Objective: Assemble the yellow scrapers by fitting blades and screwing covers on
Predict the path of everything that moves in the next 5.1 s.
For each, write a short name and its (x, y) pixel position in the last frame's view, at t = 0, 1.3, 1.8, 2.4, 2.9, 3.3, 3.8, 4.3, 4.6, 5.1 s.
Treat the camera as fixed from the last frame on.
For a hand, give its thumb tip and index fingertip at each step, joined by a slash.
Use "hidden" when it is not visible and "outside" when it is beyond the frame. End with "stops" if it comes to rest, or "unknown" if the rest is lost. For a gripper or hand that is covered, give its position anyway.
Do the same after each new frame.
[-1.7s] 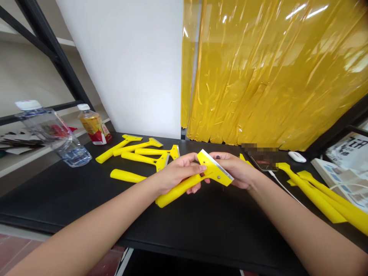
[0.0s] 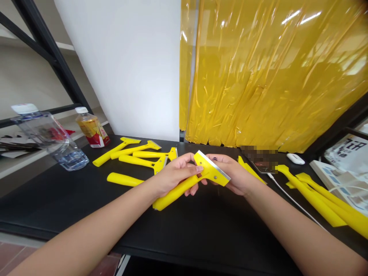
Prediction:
yellow scraper with blade: (189, 183) (178, 171) stops
left hand: (204, 166)/(201, 165) (189, 148)/(184, 152) stops
right hand: (205, 160)/(201, 167) (208, 155)/(208, 159) (205, 158)/(205, 161) (204, 160)/(204, 162) (207, 157)/(206, 158) (207, 157)/(207, 159) (207, 157)/(207, 159) (210, 154)/(209, 156) stops

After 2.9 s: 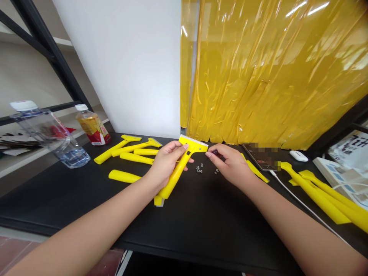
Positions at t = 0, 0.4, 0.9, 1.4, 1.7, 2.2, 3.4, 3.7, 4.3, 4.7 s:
yellow scraper with blade: (179, 169) (179, 168) (179, 169) (179, 169) (179, 169) (179, 169) (183, 181) stops
left hand: (190, 145)/(185, 150) (191, 146)/(185, 150) (191, 146)/(186, 150) (191, 146)/(186, 150) (191, 146)/(186, 150) (191, 147)/(186, 150) (198, 161)/(195, 162) (200, 164)/(197, 166) stops
right hand: (208, 154)/(207, 156) (208, 154)/(208, 156) (209, 154)/(209, 156) (211, 151)/(211, 153) (211, 151)/(211, 153) (211, 152)/(211, 154) (222, 142)/(220, 147) (221, 143)/(219, 148) (220, 144)/(219, 148) (219, 146)/(218, 151)

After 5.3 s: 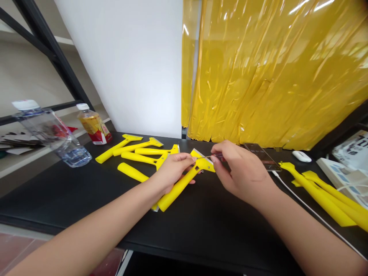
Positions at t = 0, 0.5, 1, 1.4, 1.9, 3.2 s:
yellow scraper with blade: (185, 182) (181, 177) stops
left hand: (199, 158)/(198, 161) (195, 153)/(195, 157) (195, 152)/(193, 158) stops

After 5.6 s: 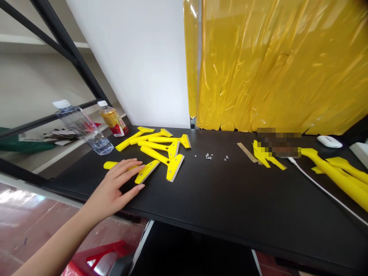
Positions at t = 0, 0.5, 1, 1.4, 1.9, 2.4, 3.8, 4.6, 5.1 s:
yellow scraper handle: (336, 176) (336, 176) (332, 169) (289, 146) (189, 143) (193, 154) (189, 156) (187, 165) (185, 164)
metal scraper blade: (247, 153) (247, 153) (247, 153) (247, 153) (247, 153) (247, 153) (242, 147) (222, 145) (214, 149)
yellow blade cover: hidden hidden hidden hidden hidden (256, 151) (205, 162) stops
left hand: (141, 186)/(146, 168) (134, 183)/(139, 167) (147, 188)/(157, 172) (207, 172)/(216, 150) (194, 127)/(198, 136) (204, 140)/(205, 152) (202, 138)/(202, 152) (210, 148)/(210, 153) (212, 149)/(212, 156)

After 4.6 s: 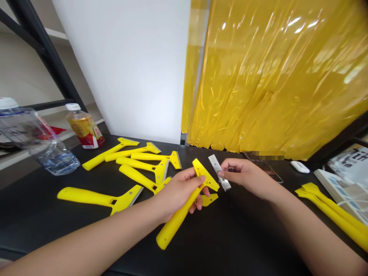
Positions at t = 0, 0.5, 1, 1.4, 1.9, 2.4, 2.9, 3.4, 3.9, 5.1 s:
yellow scraper handle: (187, 205) (185, 208) (185, 205) (180, 205) (175, 193) (181, 209) stops
metal scraper blade: (220, 172) (213, 179) (211, 179) (205, 176) (192, 160) (207, 182) (207, 175) (209, 177) (207, 177) (206, 174)
yellow blade cover: (209, 199) (209, 199) (209, 199) (209, 199) (204, 203) (212, 176) (205, 184) (208, 178) (205, 178) (204, 178)
left hand: (209, 177)/(208, 181) (212, 179)/(210, 186) (210, 177)/(208, 188) (206, 169)/(202, 183) (192, 156)/(190, 171) (206, 173)/(205, 187) (207, 175)/(207, 184) (208, 173)/(204, 185) (206, 172)/(203, 184) (207, 177)/(202, 185)
right hand: (218, 175)/(223, 178) (212, 179)/(217, 183) (210, 179)/(217, 185) (208, 179)/(214, 188) (209, 210)/(213, 207) (212, 174)/(213, 178) (205, 182)/(209, 185) (208, 176)/(207, 182) (210, 174)/(208, 179) (208, 175)/(208, 182)

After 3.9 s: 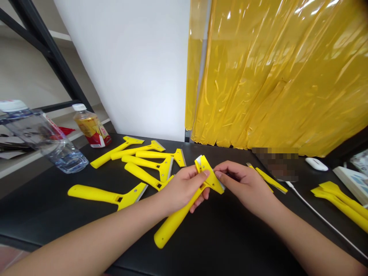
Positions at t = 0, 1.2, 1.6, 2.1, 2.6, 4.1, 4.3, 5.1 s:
yellow scraper handle: (187, 205) (186, 207) (187, 205) (186, 205) (187, 205) (185, 195) (185, 195) (187, 198)
metal scraper blade: (213, 175) (212, 172) (212, 171) (211, 170) (211, 169) (203, 156) (203, 156) (207, 158)
yellow blade cover: (210, 176) (210, 176) (211, 175) (210, 175) (211, 174) (204, 164) (203, 164) (209, 165)
left hand: (212, 170)/(208, 182) (213, 175)/(208, 183) (214, 176)/(207, 182) (210, 171)/(207, 182) (208, 169)/(208, 181) (207, 165)/(201, 178) (206, 165)/(201, 177) (211, 170)/(206, 178)
right hand: (216, 173)/(213, 177) (214, 174)/(213, 181) (215, 174)/(214, 181) (213, 176)/(214, 181) (216, 174)/(219, 182) (229, 181)/(228, 183) (227, 183)/(228, 185) (226, 167)/(230, 179)

